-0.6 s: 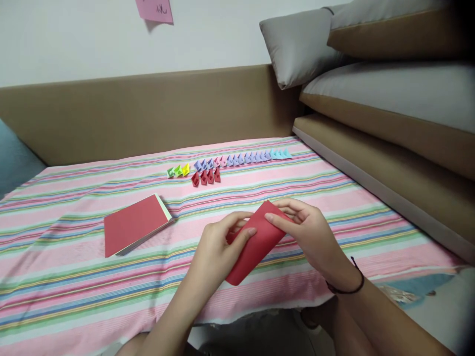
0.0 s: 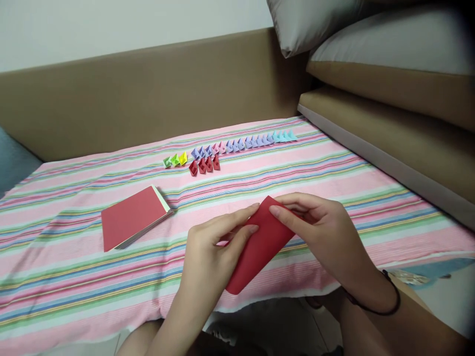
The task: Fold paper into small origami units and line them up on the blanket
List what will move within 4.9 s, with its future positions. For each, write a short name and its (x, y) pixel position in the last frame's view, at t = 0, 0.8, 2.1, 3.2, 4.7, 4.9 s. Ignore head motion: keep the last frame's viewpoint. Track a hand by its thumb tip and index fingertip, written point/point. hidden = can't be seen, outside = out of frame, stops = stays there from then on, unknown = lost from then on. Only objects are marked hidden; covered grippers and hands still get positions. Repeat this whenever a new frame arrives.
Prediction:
red paper sheet: (258, 243) (257, 248) (257, 233) (254, 239) (220, 236) (222, 235)
red paper sheet: (132, 218) (132, 218) (200, 172) hidden (137, 215) (137, 215)
left hand: (255, 228)/(259, 208) (254, 230)/(259, 209) (214, 185)/(211, 180) unknown
right hand: (273, 208)/(268, 206) (272, 209)/(267, 208) (273, 195)/(269, 197) (266, 209)/(263, 206) (264, 230)/(263, 228) (264, 229)/(265, 238)

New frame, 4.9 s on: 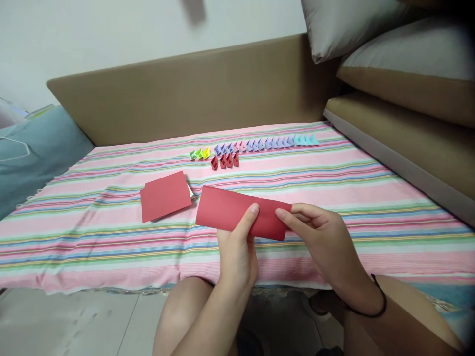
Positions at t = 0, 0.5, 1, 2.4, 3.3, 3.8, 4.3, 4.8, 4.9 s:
red paper sheet: (242, 213) (244, 212) (243, 212) (242, 208) (231, 205) (239, 208) (239, 207) (241, 207) (248, 208)
left hand: (256, 205)/(240, 194) (255, 204)/(241, 195) (254, 203)/(241, 194) (257, 203)/(244, 197) (245, 198)/(235, 195) (252, 200)/(242, 197) (253, 198)/(241, 194) (261, 204)/(249, 203) (267, 211)/(255, 210)
right hand: (278, 212)/(278, 220) (279, 212)/(277, 216) (277, 215)/(281, 219) (264, 218)/(257, 214) (253, 225)/(251, 233) (276, 212)/(273, 217) (275, 213)/(275, 218) (272, 215)/(272, 216) (270, 219)/(270, 220)

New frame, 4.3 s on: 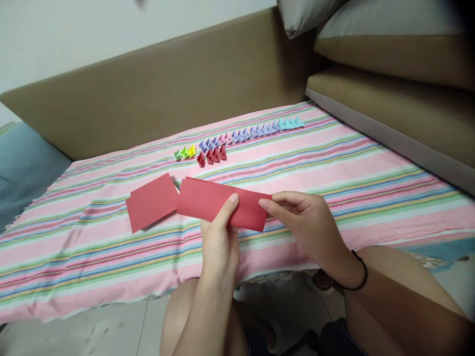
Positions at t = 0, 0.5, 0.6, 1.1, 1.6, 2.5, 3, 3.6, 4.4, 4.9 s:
red paper sheet: (223, 205) (226, 203) (234, 204) (240, 208) (242, 203) (244, 205) (254, 193) (253, 192) (252, 188) (248, 197)
left hand: (237, 193)/(225, 190) (246, 197)/(235, 197) (254, 204)/(242, 204) (257, 210)/(248, 210) (257, 210)/(252, 207) (258, 211)/(255, 208) (271, 218)/(267, 208) (270, 218)/(266, 208) (270, 215)/(264, 205) (257, 206)/(254, 198)
right hand: (261, 204)/(262, 210) (258, 207)/(259, 208) (257, 211)/(258, 213) (259, 211)/(261, 218) (259, 208)/(259, 212) (260, 207)/(259, 213) (266, 194)/(267, 201) (266, 194)/(267, 200) (265, 192)/(266, 198) (262, 200)/(261, 203)

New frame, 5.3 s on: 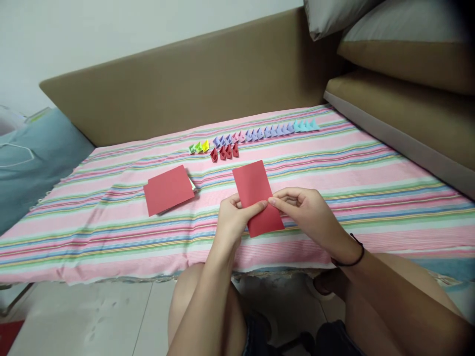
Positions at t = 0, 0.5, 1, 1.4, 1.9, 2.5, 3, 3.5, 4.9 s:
red paper sheet: (258, 198) (265, 193) (270, 192) (269, 189) (273, 182) (277, 179) (268, 191) (267, 191) (262, 213)
left hand: (270, 202)/(263, 195) (262, 202)/(254, 197) (260, 200)/(253, 192) (266, 201)/(257, 192) (269, 211)/(257, 195) (272, 215)/(264, 206) (285, 212)/(282, 211) (271, 203)/(272, 211) (259, 196)/(254, 197)
right hand: (269, 200)/(268, 203) (277, 196)/(277, 201) (279, 191)/(280, 195) (280, 189)/(279, 194) (285, 183)/(284, 187) (289, 181)/(288, 185) (282, 195)/(284, 201) (282, 193)/(280, 199) (276, 206)/(274, 214)

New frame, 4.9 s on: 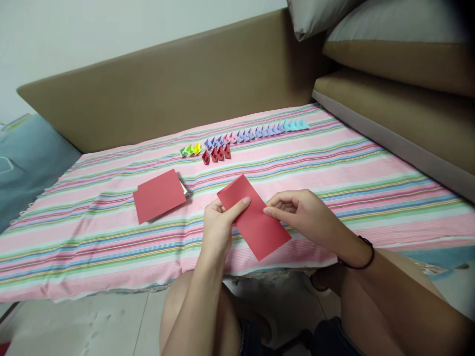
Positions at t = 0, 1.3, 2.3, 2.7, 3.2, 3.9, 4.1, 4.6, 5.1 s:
red paper sheet: (253, 217) (258, 202) (256, 207) (256, 207) (254, 209) (250, 208) (248, 205) (251, 193) (252, 206)
left hand: (249, 199)/(245, 200) (253, 203)/(253, 208) (242, 200)/(241, 204) (237, 197)/(238, 201) (229, 193)/(229, 192) (217, 191)/(215, 191) (212, 191)/(210, 191) (234, 192)/(236, 194) (246, 204)/(252, 203)
right hand: (266, 209)/(265, 217) (269, 198)/(269, 205) (266, 202)/(267, 207) (266, 203)/(266, 208) (265, 204)/(268, 211) (267, 204)/(267, 211) (267, 205)/(267, 210) (266, 194)/(265, 200) (264, 200)/(260, 181)

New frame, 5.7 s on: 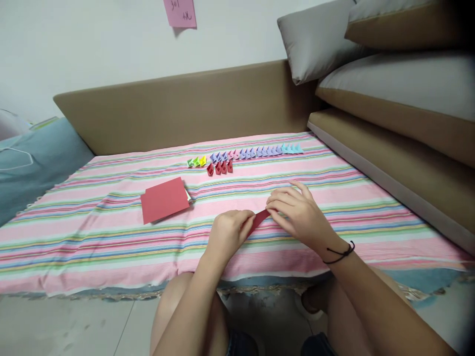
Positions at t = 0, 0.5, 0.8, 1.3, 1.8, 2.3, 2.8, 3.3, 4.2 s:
red paper sheet: (259, 219) (264, 219) (262, 223) (269, 209) (256, 205) (264, 222) (279, 224) (261, 215) (261, 209)
left hand: (254, 219)/(258, 219) (254, 220)/(258, 220) (258, 219)/(264, 219) (230, 208)/(236, 208) (243, 201)/(246, 203) (254, 209)/(258, 209) (253, 206)/(255, 202) (248, 208)/(245, 201) (255, 206)/(251, 200)
right hand: (271, 209)/(268, 213) (274, 215)/(271, 205) (266, 216)/(266, 222) (287, 202)/(285, 206) (274, 201)/(271, 201) (270, 205)/(265, 209) (265, 213)/(260, 218) (274, 200)/(267, 216) (264, 213)/(266, 218)

